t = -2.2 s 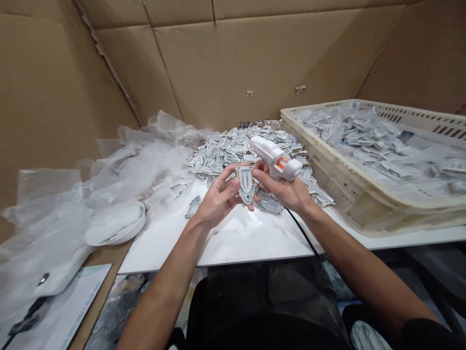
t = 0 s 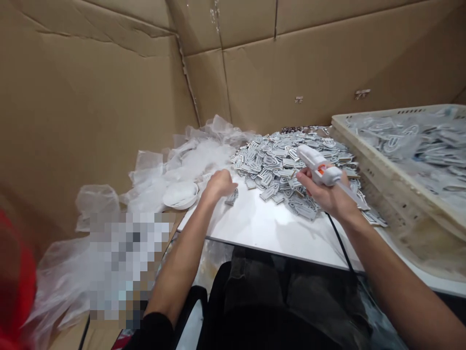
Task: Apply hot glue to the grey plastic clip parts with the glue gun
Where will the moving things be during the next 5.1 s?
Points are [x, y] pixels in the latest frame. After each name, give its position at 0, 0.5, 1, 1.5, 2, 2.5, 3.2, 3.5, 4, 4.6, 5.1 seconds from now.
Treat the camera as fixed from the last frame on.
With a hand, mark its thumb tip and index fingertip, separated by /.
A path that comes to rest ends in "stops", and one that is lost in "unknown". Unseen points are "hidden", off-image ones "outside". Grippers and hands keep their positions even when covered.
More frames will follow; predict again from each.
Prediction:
white hot glue gun: [319, 167] [308, 172] [318, 165] [318, 167] [313, 170] [313, 169] [302, 173] [302, 174] [305, 173] [313, 164] [304, 170]
grey plastic clip part: [232, 196] [239, 178] [209, 174] [179, 184] [186, 186] [187, 166] [229, 188] [223, 188] [246, 164] [274, 162] [270, 164]
left hand: [236, 186]/[231, 185] [241, 184]/[237, 181] [210, 182]/[211, 180] [189, 192]/[175, 189] [186, 197]/[180, 189] [194, 171]/[188, 176] [231, 195]/[227, 197] [227, 194]/[223, 193] [257, 170]/[252, 169] [289, 172]/[280, 166] [282, 178]/[278, 168]
right hand: [296, 174]/[304, 177] [292, 179]/[298, 180] [300, 173]/[305, 174] [299, 174]/[306, 176] [296, 178]/[303, 180] [297, 176]/[303, 179] [290, 182]/[295, 184] [289, 182]/[295, 184] [283, 180]/[286, 183] [288, 175]/[293, 179] [288, 180]/[291, 182]

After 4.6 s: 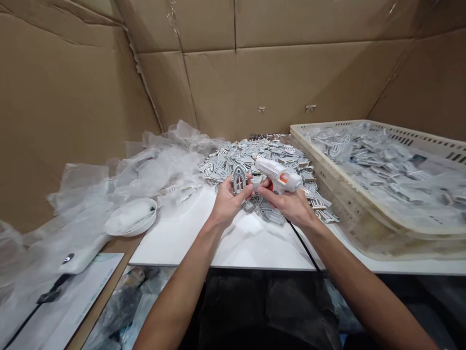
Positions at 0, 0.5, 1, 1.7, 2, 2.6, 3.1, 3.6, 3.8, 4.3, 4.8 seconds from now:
white hot glue gun: [279, 175] [272, 182] [268, 182] [265, 183] [269, 178] [278, 181] [276, 181] [284, 184] [291, 186] [289, 194] [290, 194]
grey plastic clip part: [239, 180] [236, 181] [249, 189] [249, 185] [250, 191] [235, 190] [236, 188] [237, 187] [237, 186] [242, 191] [242, 191]
left hand: [257, 185]/[249, 178] [251, 192]/[247, 180] [262, 203]/[257, 187] [261, 191]/[255, 188] [263, 192]/[257, 191] [242, 188]/[242, 184] [232, 179]/[248, 180] [231, 178]/[243, 173] [232, 181]/[242, 176] [235, 184]/[249, 180] [236, 184]/[247, 179]
right hand: [257, 188]/[263, 191] [257, 194]/[261, 195] [255, 191]/[260, 194] [252, 192]/[256, 191] [252, 188]/[260, 188] [267, 181]/[259, 196] [267, 181]/[258, 198] [272, 188]/[266, 203] [275, 196]/[271, 204] [271, 204]/[278, 213] [270, 203]/[274, 208]

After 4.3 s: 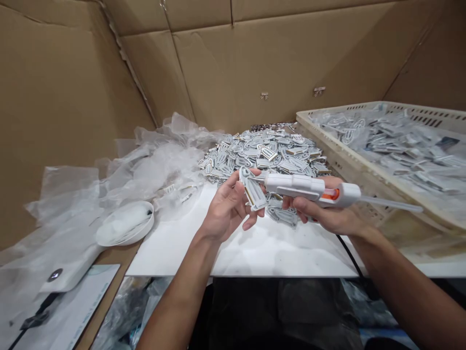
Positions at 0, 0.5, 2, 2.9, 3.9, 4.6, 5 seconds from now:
white hot glue gun: [309, 191] [311, 191] [320, 197] [298, 216] [377, 174] [331, 170] [315, 175]
grey plastic clip part: [252, 190] [251, 189] [255, 192] [250, 184] [246, 182] [263, 195] [264, 197]
left hand: [244, 182]/[259, 176] [244, 182]/[257, 174] [250, 183]/[262, 176] [249, 180]/[257, 171] [241, 170]/[261, 168] [259, 183]/[262, 187] [264, 185]/[266, 188]
right hand: [288, 204]/[294, 213] [287, 203]/[290, 208] [290, 207]/[314, 212] [280, 210]/[298, 220] [342, 166]/[323, 185] [280, 184]/[283, 176] [277, 186]/[291, 187]

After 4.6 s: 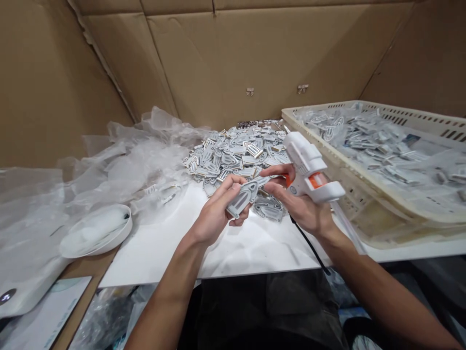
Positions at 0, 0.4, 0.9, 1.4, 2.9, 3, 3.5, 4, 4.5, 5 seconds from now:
white hot glue gun: [310, 168] [297, 174] [327, 155] [377, 141] [304, 171] [313, 166] [322, 154] [305, 190] [303, 195] [301, 197]
grey plastic clip part: [246, 195] [247, 197] [240, 196] [237, 193] [227, 181] [225, 180] [227, 179] [232, 187] [239, 193] [240, 194]
left hand: [242, 183]/[245, 187] [247, 185]/[249, 188] [258, 205]/[251, 188] [253, 198]/[250, 180] [241, 192]/[221, 173] [237, 188]/[220, 173] [225, 175]/[235, 162] [224, 184]/[239, 165] [232, 192]/[250, 168] [237, 193]/[252, 169]
right hand: [262, 184]/[266, 176] [260, 186]/[273, 186] [290, 167]/[306, 170] [311, 146]/[303, 155] [290, 185]/[301, 184] [292, 176]/[306, 178] [322, 145]/[297, 171] [300, 216]/[278, 205] [302, 222]/[283, 212] [294, 219]/[286, 213]

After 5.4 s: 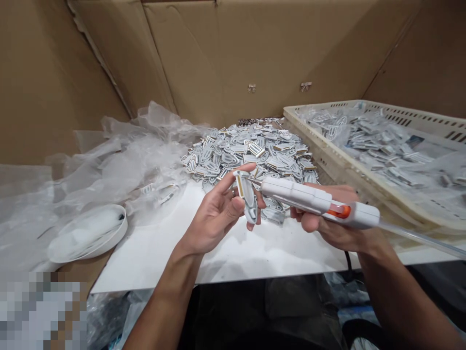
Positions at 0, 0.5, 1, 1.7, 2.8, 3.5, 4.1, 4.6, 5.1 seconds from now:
white hot glue gun: [315, 202] [311, 209] [298, 220] [288, 223] hidden [293, 177] [297, 176] [290, 179] [296, 175]
grey plastic clip part: [247, 197] [246, 193] [245, 191] [242, 189] [242, 193] stops
left hand: [243, 198]/[258, 167] [245, 197]/[253, 164] [245, 194]/[252, 163] [240, 192]/[249, 162] [236, 193]/[250, 162] [242, 199]/[264, 170] [236, 196]/[262, 168] [236, 195]/[259, 177] [236, 192]/[258, 170]
right hand: [299, 228]/[300, 219] [289, 230]/[295, 227] [271, 238]/[271, 230] [265, 242]/[267, 221] unknown

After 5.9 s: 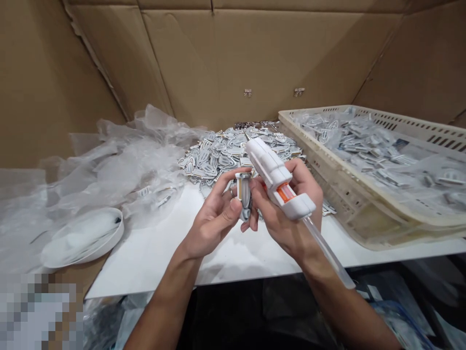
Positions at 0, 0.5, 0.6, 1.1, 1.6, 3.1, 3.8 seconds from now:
white hot glue gun: [278, 179] [301, 173] [304, 173] [282, 179] [289, 170] [347, 170] [343, 181]
grey plastic clip part: [244, 195] [238, 194] [238, 194] [241, 195] [240, 197] [211, 191] [222, 178]
left hand: [242, 199]/[254, 174] [229, 190]/[249, 172] [228, 191]/[249, 172] [237, 198]/[251, 172] [233, 197]/[251, 177] [199, 184]/[227, 168] [238, 180]/[228, 173]
right hand: [245, 191]/[272, 186] [267, 175]/[283, 178] [268, 172]/[282, 179] [244, 190]/[273, 183] [255, 172]/[280, 176] [299, 174]/[297, 184] [303, 182]/[300, 190]

